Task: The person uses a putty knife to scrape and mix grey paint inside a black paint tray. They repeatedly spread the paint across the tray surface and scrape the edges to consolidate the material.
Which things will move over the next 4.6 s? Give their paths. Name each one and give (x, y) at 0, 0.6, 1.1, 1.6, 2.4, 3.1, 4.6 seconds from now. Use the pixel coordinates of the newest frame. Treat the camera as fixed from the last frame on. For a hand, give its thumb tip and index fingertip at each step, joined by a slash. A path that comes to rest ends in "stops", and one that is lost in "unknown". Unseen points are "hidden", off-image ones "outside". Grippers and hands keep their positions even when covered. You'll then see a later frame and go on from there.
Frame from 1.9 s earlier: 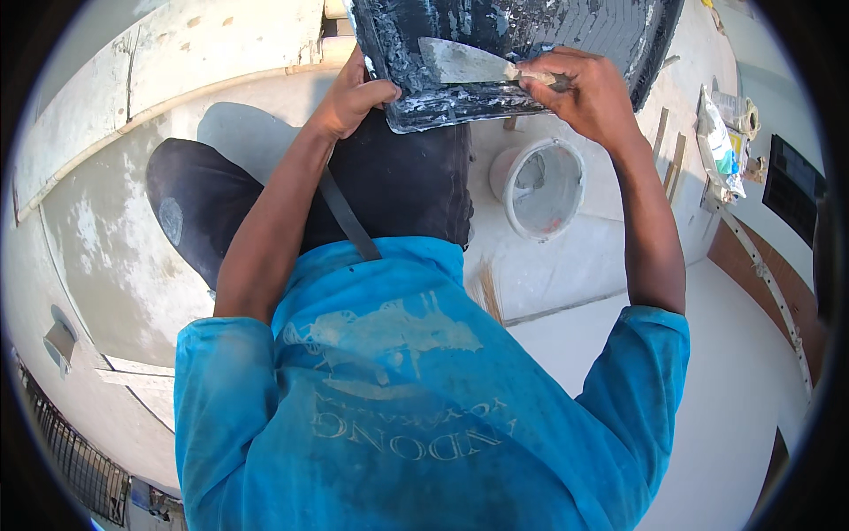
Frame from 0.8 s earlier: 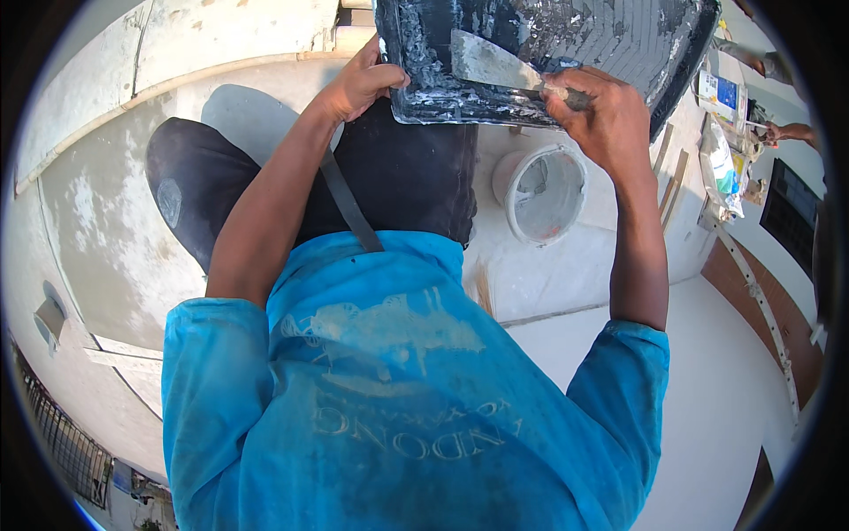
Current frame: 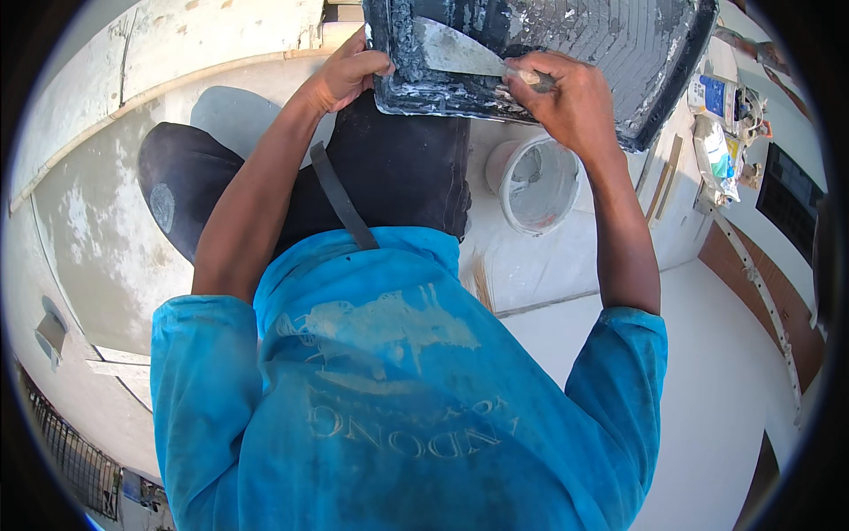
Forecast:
black paint tray: (537, 40) (531, 31) (535, 35) (529, 32) (529, 40) (534, 55) outside
putty knife: (499, 66) (496, 42) (482, 88) (501, 78) (476, 74) (497, 79) (448, 110)
left hand: (389, 64)/(403, 29) (397, 60)/(405, 19) (393, 64)/(404, 24) (387, 60)/(403, 29) (384, 53)/(399, 33) (392, 47)/(413, 38) (414, 126)/(415, 103)
right hand: (512, 81)/(514, 66) (511, 59)/(511, 57) (502, 103)/(502, 84) (505, 101)/(510, 83) (493, 88)/(494, 71) (502, 91)/(507, 87) (468, 157)/(462, 137)

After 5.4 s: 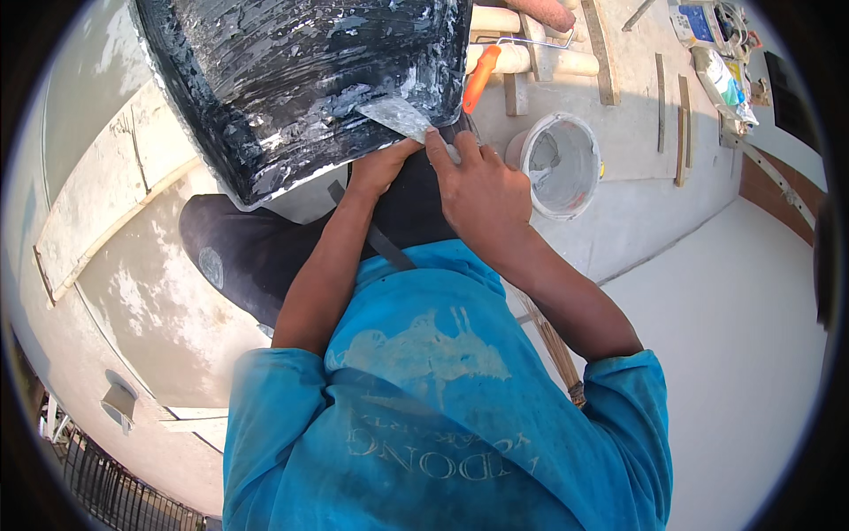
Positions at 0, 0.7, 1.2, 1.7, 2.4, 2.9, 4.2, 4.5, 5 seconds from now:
black paint tray: (305, 46) (311, 55) (335, 52) (339, 43) (364, 37) (356, 39) (396, 15) outside outside
putty knife: (424, 131) (428, 122) (442, 128) (490, 111) (451, 103) (438, 102) (435, 120) (422, 121) (471, 140)
left hand: (424, 136)/(415, 115) (429, 133)/(422, 117) (429, 137)/(419, 118) (423, 125)/(400, 101) (413, 145)/(392, 118) (406, 141)/(396, 127) (409, 144)/(391, 124) (396, 141)/(372, 104) (363, 119)/(329, 89)
right hand: (456, 172)/(445, 141) (455, 157)/(448, 137) (473, 147)/(462, 132) (504, 139)/(497, 99) (446, 124)/(431, 80) (448, 127)/(427, 81) (447, 130)/(425, 85) (438, 141)/(414, 89) (482, 161)/(476, 118)

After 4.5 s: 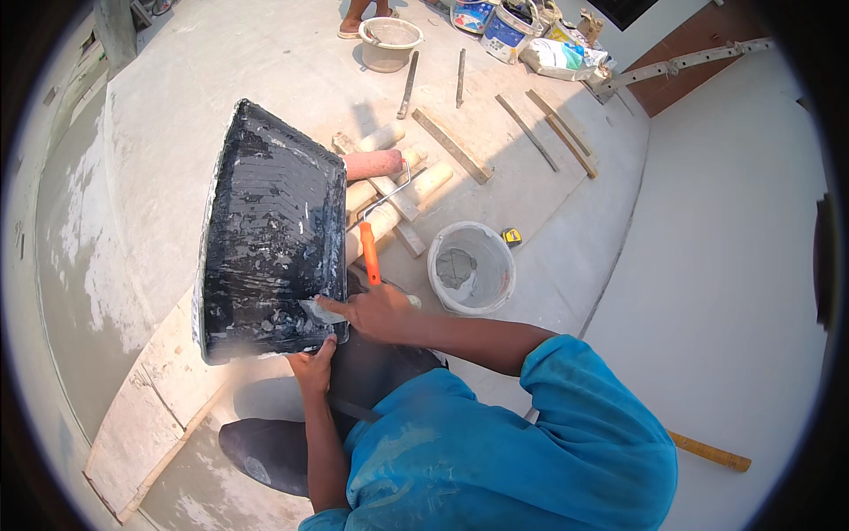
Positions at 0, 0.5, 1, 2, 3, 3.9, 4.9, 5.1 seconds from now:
black paint tray: (272, 236) (249, 247) (206, 290) (324, 259) stops
putty knife: (338, 315) (376, 307) (336, 233) hidden hidden hidden hidden hidden
left hand: (332, 337)/(304, 319) (303, 333)/(273, 321) (260, 374)/(250, 352) (274, 354)/(265, 321) (275, 349)/(261, 311) (279, 356)/(271, 323) (278, 353)/(262, 319) (276, 358)/(268, 328)
right hand: (358, 321)/(320, 296) (392, 316)/(370, 289) (340, 249)/(338, 225) (265, 298)/(243, 285) (253, 248)/(246, 218) (235, 256)/(235, 254) (236, 252)/(236, 250) (234, 259)/(236, 259)

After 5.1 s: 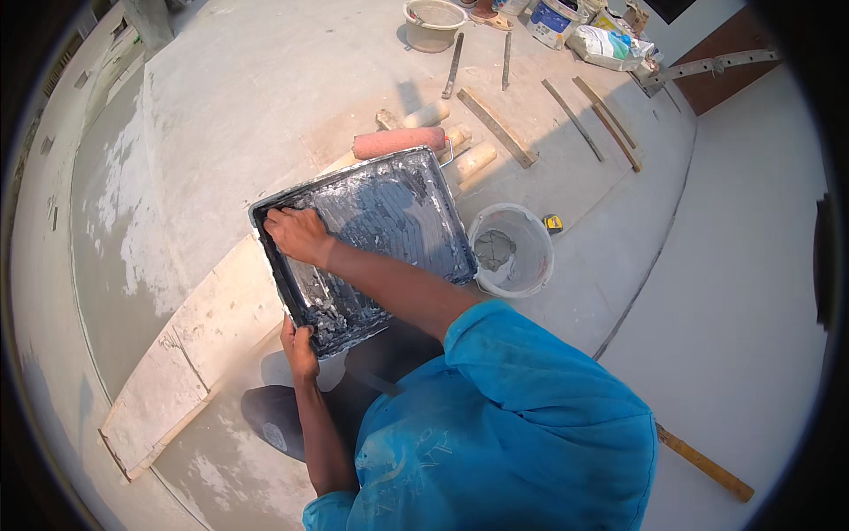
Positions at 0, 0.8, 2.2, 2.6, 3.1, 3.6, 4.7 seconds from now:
black paint tray: (367, 242) (373, 240) (363, 237) (346, 233) (360, 236) (359, 235) (347, 245)
left hand: (309, 329)/(303, 299) (304, 321)/(299, 287) (307, 323)/(298, 292) (313, 320)/(289, 287) (322, 324)/(299, 290) (322, 325)/(295, 290) (322, 333)/(304, 304)
right hand: (275, 231)/(276, 231) (282, 221)/(280, 209) (277, 232)/(277, 224) (333, 261)/(332, 256) (337, 245)/(322, 223) (301, 273)/(286, 259) (363, 302)/(354, 298)

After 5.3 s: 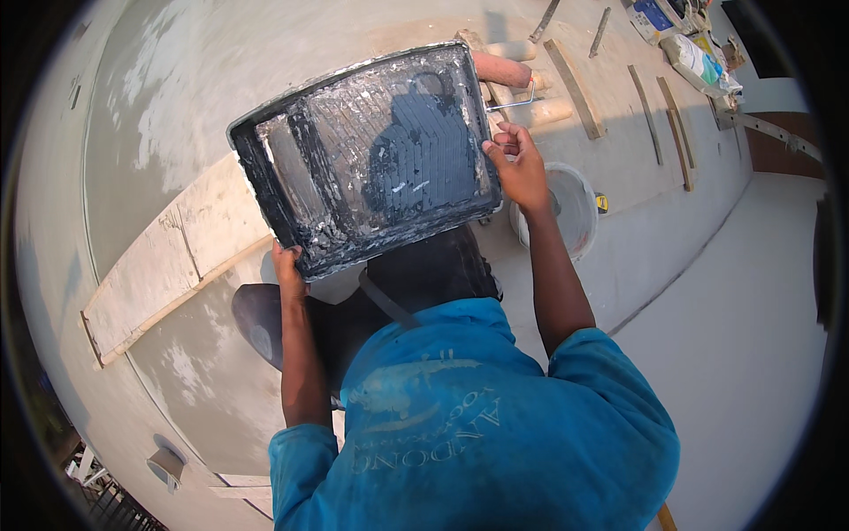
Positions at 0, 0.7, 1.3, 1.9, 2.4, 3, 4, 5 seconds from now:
black paint tray: (367, 157) (351, 70) (337, 155) (268, 175) (289, 179) (344, 198) (361, 201) (398, 211)
putty knife: hidden hidden hidden (408, 124) (476, 102) (390, 114) (384, 152) (382, 146)
left hand: (294, 249)/(294, 222) (387, 233)/(355, 193) (263, 227)/(269, 204) (249, 263)/(251, 245) (275, 265)/(287, 244) (334, 261)/(347, 250) (290, 241)/(294, 211) (341, 255)/(320, 216)
right hand: (484, 145)/(496, 129) (438, 102)/(446, 84) (379, 55)/(377, 42) (412, 136)/(421, 116) (470, 108)/(472, 91) (386, 108)/(392, 106) (361, 179)/(366, 160) (347, 162)/(360, 158)

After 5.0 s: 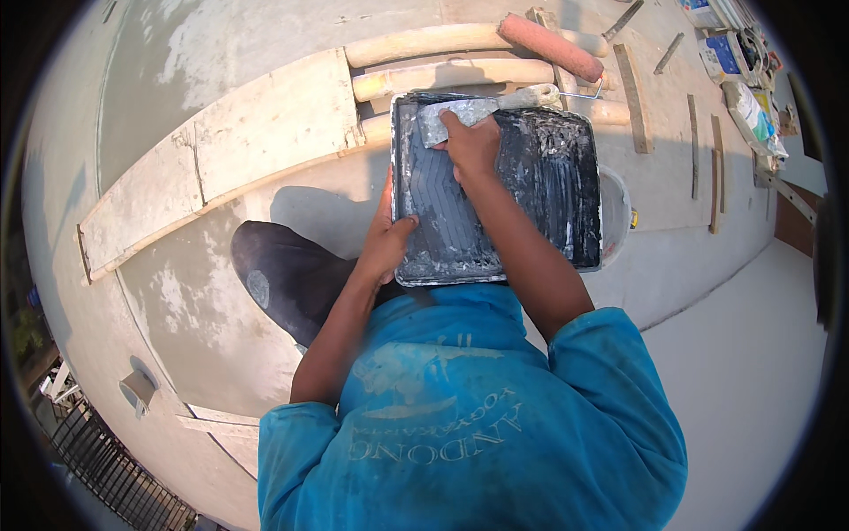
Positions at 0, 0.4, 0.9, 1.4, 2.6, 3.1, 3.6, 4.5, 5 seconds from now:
black paint tray: (495, 189) (498, 189) (493, 190) (497, 193) (504, 196) (504, 194) (506, 197) (466, 108) (447, 117)
putty knife: (488, 108) (497, 110) (468, 84) (431, 71) (421, 121) (422, 102) (425, 111) (489, 133) (460, 206)
left hand: (414, 223)/(394, 167) (413, 223)/(394, 166) (413, 222)/(394, 167) (414, 223)/(398, 169) (414, 223)/(399, 172) (415, 223)/(400, 172) (418, 219)/(404, 175) (432, 217)/(425, 171) (355, 189)/(369, 170)
right hand: (443, 113)/(456, 112) (444, 113)/(455, 115) (431, 108)/(439, 104) (416, 102)/(424, 89) (417, 163)/(426, 150) (416, 144)/(425, 130) (419, 153)/(426, 138) (439, 160)/(444, 148) (421, 214)/(415, 201)

